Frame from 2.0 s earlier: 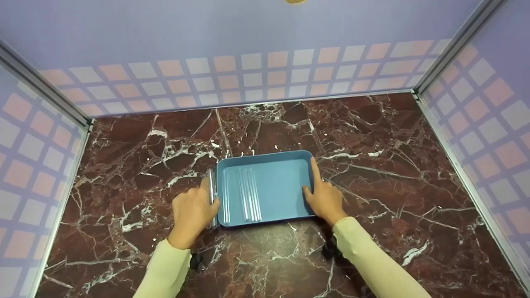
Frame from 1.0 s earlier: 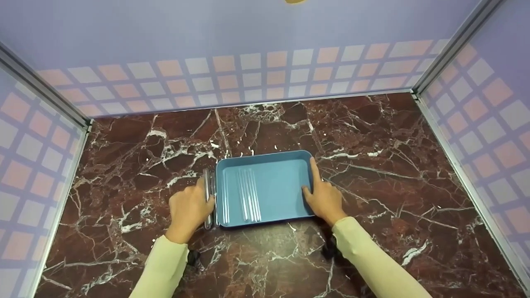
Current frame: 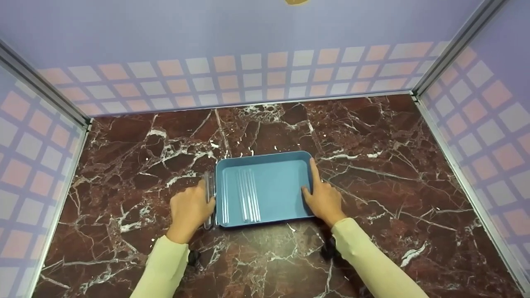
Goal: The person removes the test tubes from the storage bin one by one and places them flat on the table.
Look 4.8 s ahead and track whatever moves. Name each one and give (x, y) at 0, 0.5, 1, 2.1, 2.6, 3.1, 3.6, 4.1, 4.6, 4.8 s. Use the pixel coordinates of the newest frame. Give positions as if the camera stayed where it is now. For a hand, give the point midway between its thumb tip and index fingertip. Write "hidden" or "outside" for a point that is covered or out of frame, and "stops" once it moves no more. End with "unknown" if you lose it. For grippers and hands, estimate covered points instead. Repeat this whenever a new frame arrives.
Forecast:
left hand: (206, 187) (206, 187) (207, 189) (207, 190) (207, 191) (207, 191) (207, 185) (210, 181) (215, 182) (217, 183)

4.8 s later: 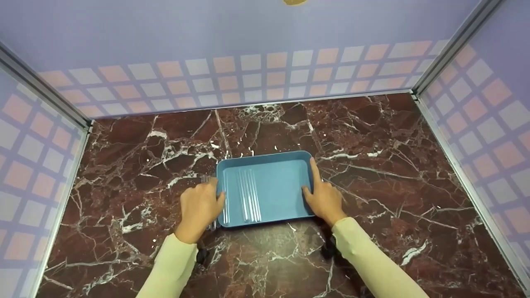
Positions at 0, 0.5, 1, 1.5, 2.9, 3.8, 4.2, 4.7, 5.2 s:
left hand: (218, 183) (222, 185) (225, 189) (226, 191) (226, 195) (227, 190) stops

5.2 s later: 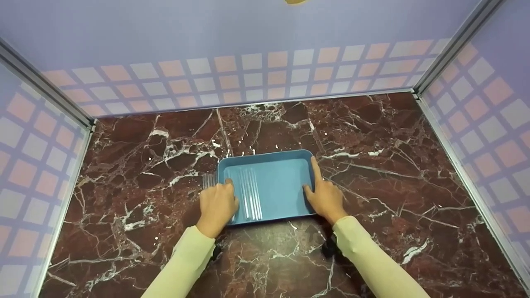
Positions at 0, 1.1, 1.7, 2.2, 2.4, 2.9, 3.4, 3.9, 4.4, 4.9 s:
clear test tube: (229, 195) (227, 193) (225, 192) (223, 192) (221, 192) (216, 193) (211, 194) (206, 195) (204, 197) (201, 199)
left hand: (226, 186) (224, 184) (224, 183) (221, 184) (219, 183) (215, 184) (210, 186) (204, 187) (201, 188) (197, 193)

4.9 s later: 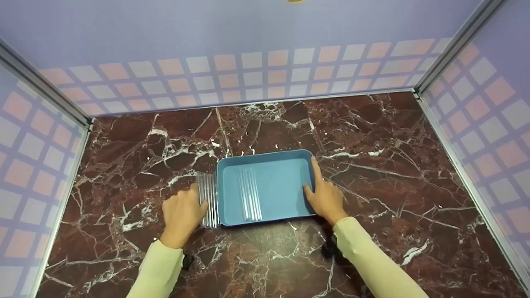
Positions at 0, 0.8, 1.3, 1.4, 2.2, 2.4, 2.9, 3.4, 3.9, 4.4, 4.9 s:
left hand: (196, 193) (196, 191) (195, 191) (195, 191) (204, 185) (205, 184) (215, 180) (226, 179) (233, 181) (239, 187) (240, 189)

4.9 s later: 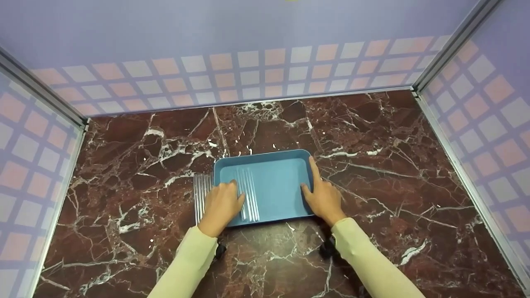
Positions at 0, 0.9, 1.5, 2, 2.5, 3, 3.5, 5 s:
clear test tube: (242, 195) (242, 195) (241, 196) (241, 195) (239, 195) (239, 194) (236, 194) (220, 193)
left hand: (237, 190) (235, 186) (234, 185) (232, 185) (231, 184) (232, 183) (231, 183) (217, 185)

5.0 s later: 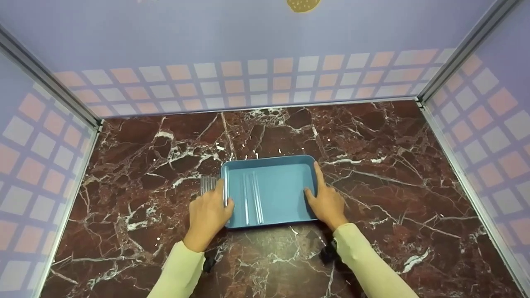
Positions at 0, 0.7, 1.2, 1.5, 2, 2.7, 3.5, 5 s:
clear test tube: (226, 195) (223, 194) (220, 194) (218, 195) (217, 194) (214, 196) (210, 197) (198, 201)
left hand: (223, 186) (220, 184) (218, 184) (216, 184) (217, 184) (213, 185) (208, 187) (196, 192)

